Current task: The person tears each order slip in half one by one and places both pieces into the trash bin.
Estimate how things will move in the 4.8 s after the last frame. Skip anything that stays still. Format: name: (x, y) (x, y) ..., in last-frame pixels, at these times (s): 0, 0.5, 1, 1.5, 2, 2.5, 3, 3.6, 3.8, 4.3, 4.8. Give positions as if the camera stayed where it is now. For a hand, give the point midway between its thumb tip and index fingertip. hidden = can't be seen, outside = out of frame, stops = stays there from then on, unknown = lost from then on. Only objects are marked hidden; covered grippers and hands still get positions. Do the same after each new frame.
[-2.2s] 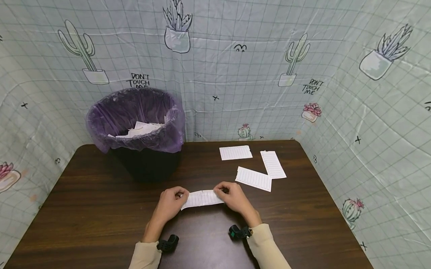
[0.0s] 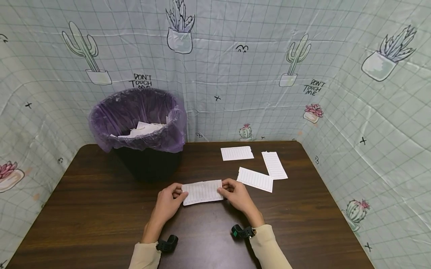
white lined order slip: (198, 193) (194, 193) (192, 191) (188, 188) (184, 187) (179, 184) (175, 177) (172, 170) (168, 168) (161, 162) (154, 155)
white lined half slip: hidden hidden hidden hidden (213, 189) (215, 185) (212, 180) (209, 174) (207, 172) (201, 165) (197, 161)
left hand: (189, 190) (189, 190) (186, 189) (181, 187) (177, 186) (172, 183) (166, 176) (162, 170) (158, 168) (149, 163) (139, 157)
right hand: (220, 188) (222, 188) (222, 188) (223, 187) (225, 188) (227, 182) (225, 176) (222, 170) (220, 168) (215, 161) (212, 157)

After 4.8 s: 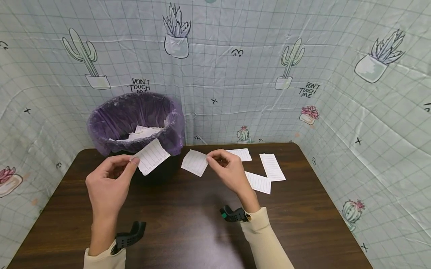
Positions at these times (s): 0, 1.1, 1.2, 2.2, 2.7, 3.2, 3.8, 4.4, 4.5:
white lined order slip: (152, 156) (144, 137) (143, 135) (125, 116) (121, 117) stops
white lined half slip: (195, 162) (181, 148) (179, 146) (158, 118) (153, 112) (152, 110) (151, 112) (149, 115) (148, 115)
left hand: (137, 158) (128, 140) (127, 138) (112, 119) (109, 119) (108, 120) (108, 122) stops
right hand: (209, 158) (197, 143) (196, 142) (176, 117) (171, 114) (169, 114) (169, 115) stops

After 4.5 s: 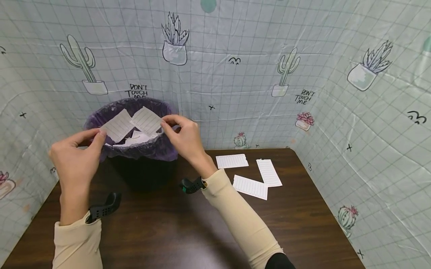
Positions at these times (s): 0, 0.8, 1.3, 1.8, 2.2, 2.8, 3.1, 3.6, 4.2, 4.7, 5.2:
white lined half slip: (146, 121) (145, 132) hidden hidden hidden hidden hidden hidden hidden hidden hidden
white lined order slip: (250, 187) (250, 187) (250, 187) (250, 187) (250, 187) (250, 187) (253, 188) (251, 187) (245, 191) (241, 192) (231, 196)
left hand: (104, 130) (114, 128) (155, 145) (198, 163) (222, 175) (230, 182) (235, 186) (236, 192) (230, 188) (222, 187) (216, 187)
right hand: (164, 122) (168, 121) (202, 131) (235, 150) (255, 164) (259, 173) (258, 177) (255, 176) (250, 181) (246, 188) (235, 188)

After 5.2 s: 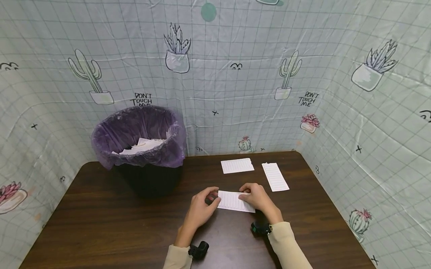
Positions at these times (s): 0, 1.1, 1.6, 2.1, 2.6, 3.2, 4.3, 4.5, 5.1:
white lined order slip: (236, 201) (207, 208) (208, 209) (207, 210) (207, 212) (204, 212) (205, 208) stops
left hand: (222, 192) (205, 194) (208, 196) (209, 199) (208, 199) (206, 199) (194, 200) stops
right hand: (241, 193) (213, 197) (211, 198) (210, 199) (209, 200) (208, 201) (222, 194) stops

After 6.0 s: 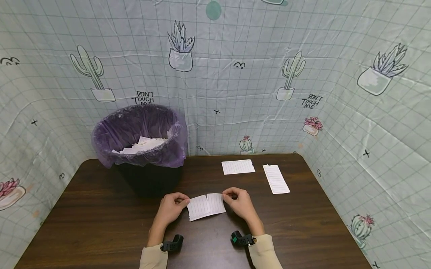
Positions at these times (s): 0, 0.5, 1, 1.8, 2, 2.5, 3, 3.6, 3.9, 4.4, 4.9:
white lined order slip: (203, 207) (201, 203) (200, 203) (199, 203) (199, 203) (198, 203) (198, 203) (197, 202) stops

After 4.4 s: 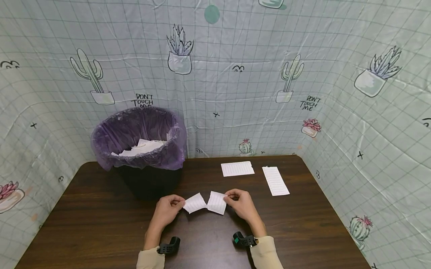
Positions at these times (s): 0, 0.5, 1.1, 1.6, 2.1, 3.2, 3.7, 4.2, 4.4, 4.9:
white lined order slip: (195, 203) (194, 203) (194, 201) (193, 207) (194, 207) (195, 204) (190, 199) (187, 191) (185, 187) (177, 179)
white lined half slip: hidden hidden hidden (223, 199) (223, 199) (219, 196) (215, 191) (211, 186) (209, 183) (204, 174)
left hand: (187, 201) (186, 201) (186, 201) (185, 201) (185, 201) (187, 197) (181, 190) (177, 183) (175, 179) (164, 172)
right hand: (226, 196) (227, 196) (228, 195) (232, 193) (231, 194) (228, 189) (224, 184) (221, 177) (219, 174) (215, 165)

